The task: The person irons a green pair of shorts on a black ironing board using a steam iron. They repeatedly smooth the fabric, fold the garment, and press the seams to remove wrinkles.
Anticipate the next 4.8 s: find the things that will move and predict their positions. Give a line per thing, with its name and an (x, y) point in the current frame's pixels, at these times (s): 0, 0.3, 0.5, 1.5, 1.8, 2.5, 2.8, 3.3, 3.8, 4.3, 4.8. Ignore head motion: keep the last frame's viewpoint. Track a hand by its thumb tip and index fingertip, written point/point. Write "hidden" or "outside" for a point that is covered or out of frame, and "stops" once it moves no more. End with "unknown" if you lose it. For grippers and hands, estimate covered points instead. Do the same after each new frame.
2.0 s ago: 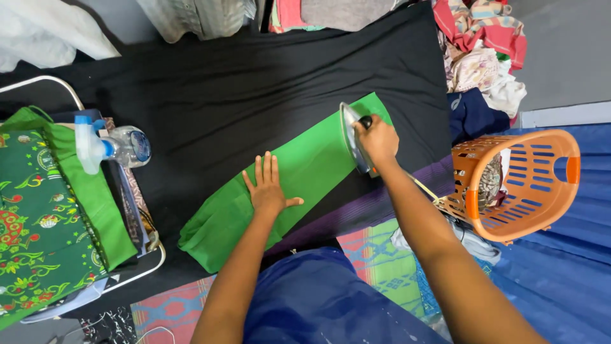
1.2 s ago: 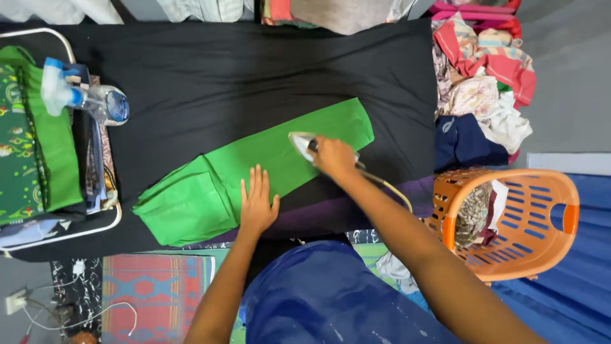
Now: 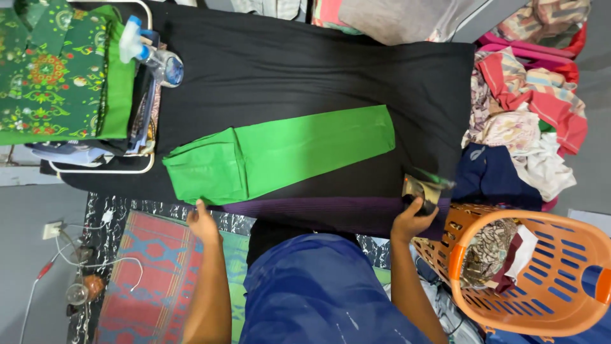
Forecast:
green trousers: (282, 153) (277, 155) (273, 156) (267, 162) (263, 164) (250, 202) (254, 166) (268, 135) stops
left hand: (200, 198)/(190, 211) (199, 191)/(194, 204) (201, 190)/(197, 205) (188, 182)/(180, 188) (180, 190)/(171, 193) (149, 211)/(153, 206) (151, 165)/(162, 169) (198, 137)/(166, 132) (243, 151)/(230, 121) (278, 163)/(271, 129) (282, 157)/(275, 125)
right hand: (420, 198)/(431, 200) (399, 203)/(425, 206) (388, 220)/(411, 223) (374, 144)/(375, 153) (378, 147)/(377, 152) (379, 168)/(377, 160) (366, 129)/(364, 127) (340, 137)/(350, 124) (354, 149)/(377, 137) (434, 209)/(448, 223) (439, 189)/(447, 198)

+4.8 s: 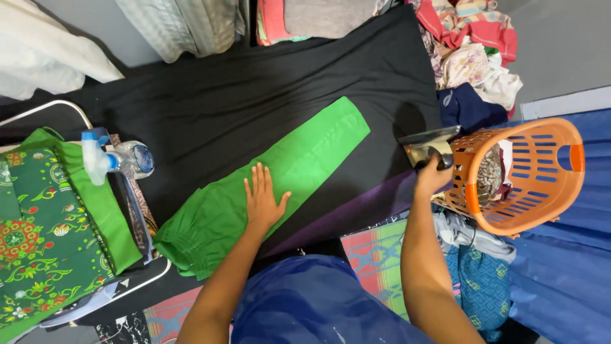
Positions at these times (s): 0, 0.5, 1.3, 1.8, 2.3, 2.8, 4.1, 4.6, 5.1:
green trousers: (277, 176) (277, 176) (277, 176) (277, 184) (280, 186) (282, 188) (283, 173) stops
steam iron: (430, 148) (363, 141) (414, 115) (415, 147) (415, 145) (415, 145) (415, 145) (419, 137) (349, 131)
left hand: (290, 195)/(267, 169) (299, 151)/(290, 137) (342, 119)/(334, 103) (346, 121)/(344, 117) (351, 133)/(353, 130) (353, 131)/(352, 129) (339, 104)/(338, 105) (333, 121)/(323, 110) (303, 169)/(281, 153)
right hand: (436, 149)/(446, 153) (365, 134)/(379, 136) (422, 116)/(426, 122) (415, 162)/(422, 158) (378, 189)/(379, 185) (358, 133)/(362, 129) (406, 180)/(428, 175) (420, 146)/(428, 147) (349, 125)/(361, 124)

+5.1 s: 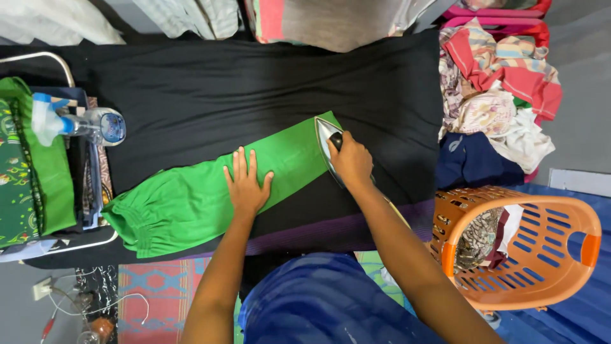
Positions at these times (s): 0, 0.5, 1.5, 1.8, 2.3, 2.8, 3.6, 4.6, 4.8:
green trousers: (220, 189) (220, 189) (238, 182) (241, 184) (245, 178) stops
steam iron: (333, 147) (344, 144) (329, 147) (328, 145) (324, 147) (314, 150) (301, 140) (313, 144) (299, 143)
left hand: (272, 174)/(253, 152) (250, 169)/(217, 150) (186, 166)/(178, 167) (183, 167)/(175, 169) (190, 166)/(189, 159) (261, 194)/(238, 162) (263, 191)/(238, 158) (257, 182)/(235, 149) (255, 181)/(233, 149)
right hand: (330, 143)/(345, 145) (339, 132)/(354, 135) (322, 139)/(340, 140) (321, 136)/(338, 138) (317, 137)/(333, 138) (307, 142)/(323, 144) (293, 133)/(308, 135) (304, 133)/(322, 135) (291, 139)/(307, 139)

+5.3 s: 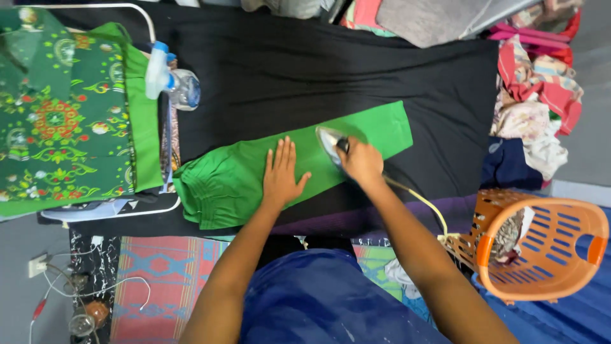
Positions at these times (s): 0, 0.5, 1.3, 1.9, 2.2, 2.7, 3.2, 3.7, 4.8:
steam iron: (338, 150) (315, 158) (279, 153) (271, 154) (279, 146) (316, 137) (310, 176) (306, 193) (341, 153)
left hand: (310, 176)/(293, 144) (307, 206)/(301, 181) (271, 189)/(244, 161) (265, 180)/(234, 143) (265, 181)/(234, 143) (265, 182)/(235, 144) (269, 210)/(245, 173) (269, 218)/(244, 175) (319, 178)/(298, 141)
right hand: (338, 150)/(349, 149) (316, 162)/(327, 156) (277, 160)/(286, 153) (267, 158)/(278, 150) (278, 148)/(290, 145) (314, 132)/(327, 131) (300, 194)/(312, 181) (298, 217)/(303, 200) (337, 143)/(352, 146)

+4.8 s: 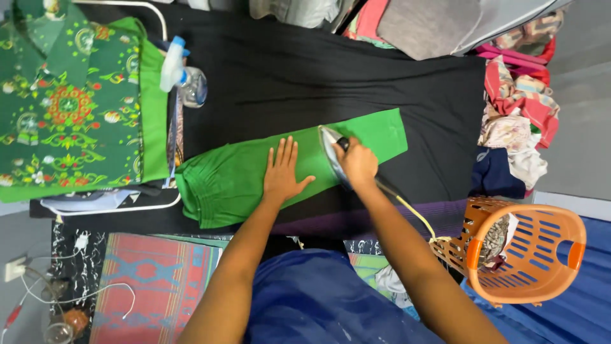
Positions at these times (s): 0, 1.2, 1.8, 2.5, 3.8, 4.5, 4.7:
steam iron: (338, 155) (387, 139) (391, 149) (403, 146) (355, 169) (319, 190) (315, 199)
left hand: (315, 179)/(296, 143) (318, 180)/(300, 144) (317, 180)/(299, 144) (318, 181)/(300, 144) (297, 205)/(278, 186) (273, 220)/(238, 216) (264, 222)/(236, 215)
right hand: (334, 145)/(349, 149) (393, 123)/(403, 132) (399, 132)/(409, 139) (409, 130)/(423, 135) (346, 186)/(354, 173) (306, 207)/(315, 192) (305, 216)/(310, 201)

